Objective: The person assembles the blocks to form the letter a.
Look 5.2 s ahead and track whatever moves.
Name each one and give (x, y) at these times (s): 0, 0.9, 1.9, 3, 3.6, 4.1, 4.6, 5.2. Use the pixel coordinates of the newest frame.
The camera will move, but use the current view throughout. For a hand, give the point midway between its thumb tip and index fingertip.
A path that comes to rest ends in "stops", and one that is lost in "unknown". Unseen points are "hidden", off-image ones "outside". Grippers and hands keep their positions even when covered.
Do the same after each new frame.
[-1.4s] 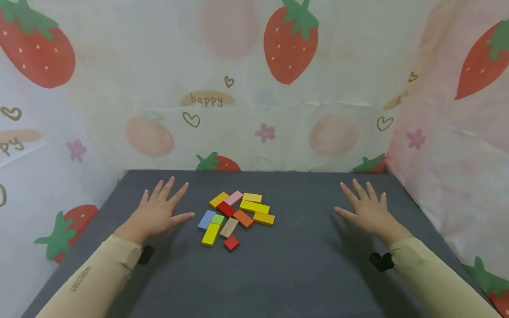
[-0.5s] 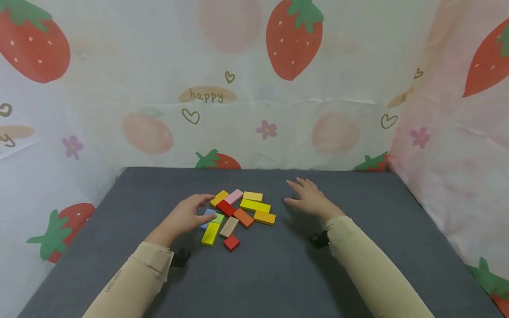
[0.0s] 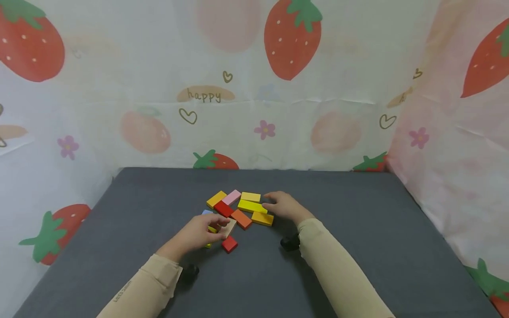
small red square block: (229, 244) (230, 245) (228, 248) (230, 239) (255, 226) (291, 227) (308, 229) (312, 230)
long yellow block: (252, 207) (253, 207) (253, 208) (273, 194) (300, 188) (313, 195) (314, 203) (314, 207)
left hand: (227, 225) (231, 236) (229, 241) (232, 235) (255, 221) (288, 222) (303, 223) (305, 223)
right hand: (260, 197) (258, 205) (256, 207) (276, 196) (300, 193) (312, 200) (313, 207) (314, 210)

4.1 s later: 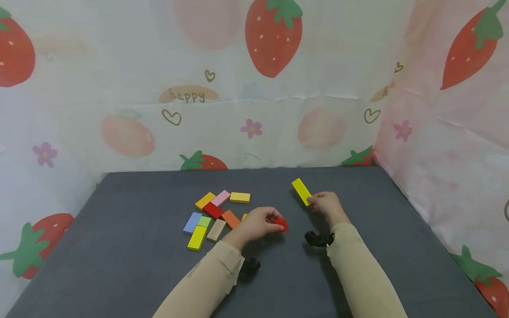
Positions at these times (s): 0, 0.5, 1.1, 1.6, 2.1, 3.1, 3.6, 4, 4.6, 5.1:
small red square block: (281, 225) (298, 226) (302, 227) (306, 225) stops
long yellow block: (302, 192) (303, 200) (303, 204) stops
left hand: (278, 220) (293, 220) (296, 220) (299, 221) (298, 219) (296, 219) (295, 220) (294, 220) (281, 213) (275, 222)
right hand: (302, 196) (303, 203) (304, 206) (304, 208) (304, 209) (301, 211) (301, 211) (301, 210) (299, 205) (298, 210)

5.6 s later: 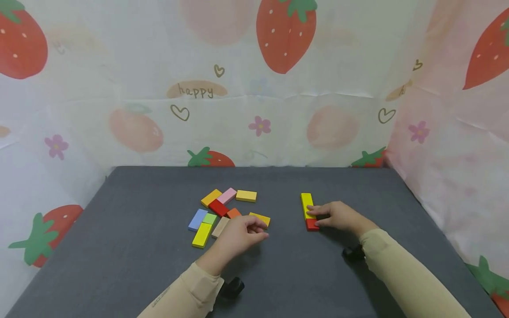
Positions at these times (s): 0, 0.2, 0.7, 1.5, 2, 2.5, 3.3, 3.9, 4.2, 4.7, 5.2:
orange block: (235, 214) (235, 214) (235, 214) (238, 220) (240, 222) (242, 224) (245, 217) (268, 206) (277, 203) (283, 204) (286, 205)
left hand: (264, 227) (262, 227) (240, 212) (237, 210) (237, 215) (238, 219) (242, 215) (262, 205) (270, 201) (275, 203) (277, 203)

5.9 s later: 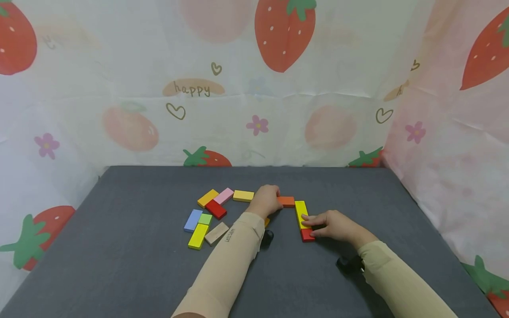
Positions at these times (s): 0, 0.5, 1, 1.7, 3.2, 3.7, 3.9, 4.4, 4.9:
golden yellow block: (266, 222) (266, 222) (266, 222) (266, 222) (258, 219) (260, 209) (257, 205) (261, 202) (264, 202)
left hand: (276, 200) (277, 200) (276, 199) (258, 189) (253, 213) (254, 205) (252, 202) (255, 200) (258, 199)

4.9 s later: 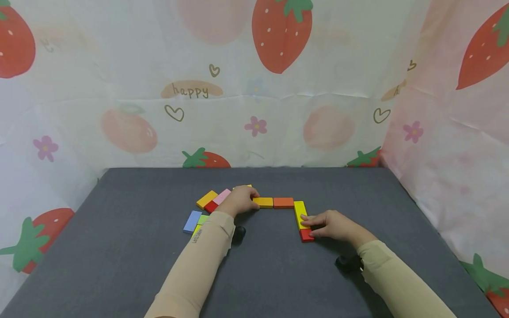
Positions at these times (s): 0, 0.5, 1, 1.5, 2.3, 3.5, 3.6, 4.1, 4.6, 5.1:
natural wood block: (216, 234) (216, 234) (216, 234) (216, 234) (216, 234) (226, 235) (230, 234) (266, 233) (296, 243) (307, 252)
left hand: (257, 200) (258, 200) (254, 198) (240, 198) (221, 216) (229, 225) (233, 224) (261, 223) (287, 232) (296, 240)

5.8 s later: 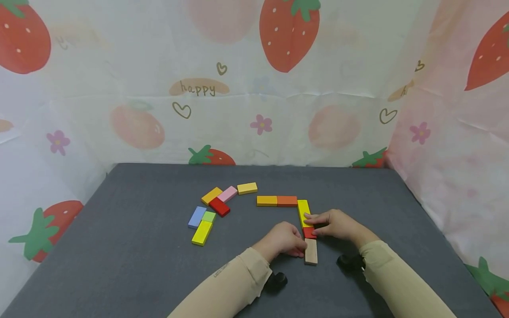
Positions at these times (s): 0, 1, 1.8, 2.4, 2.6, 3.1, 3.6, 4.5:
left hand: (300, 241) (302, 251) (302, 251) (303, 251) (303, 251) (292, 240) (259, 215) (199, 209)

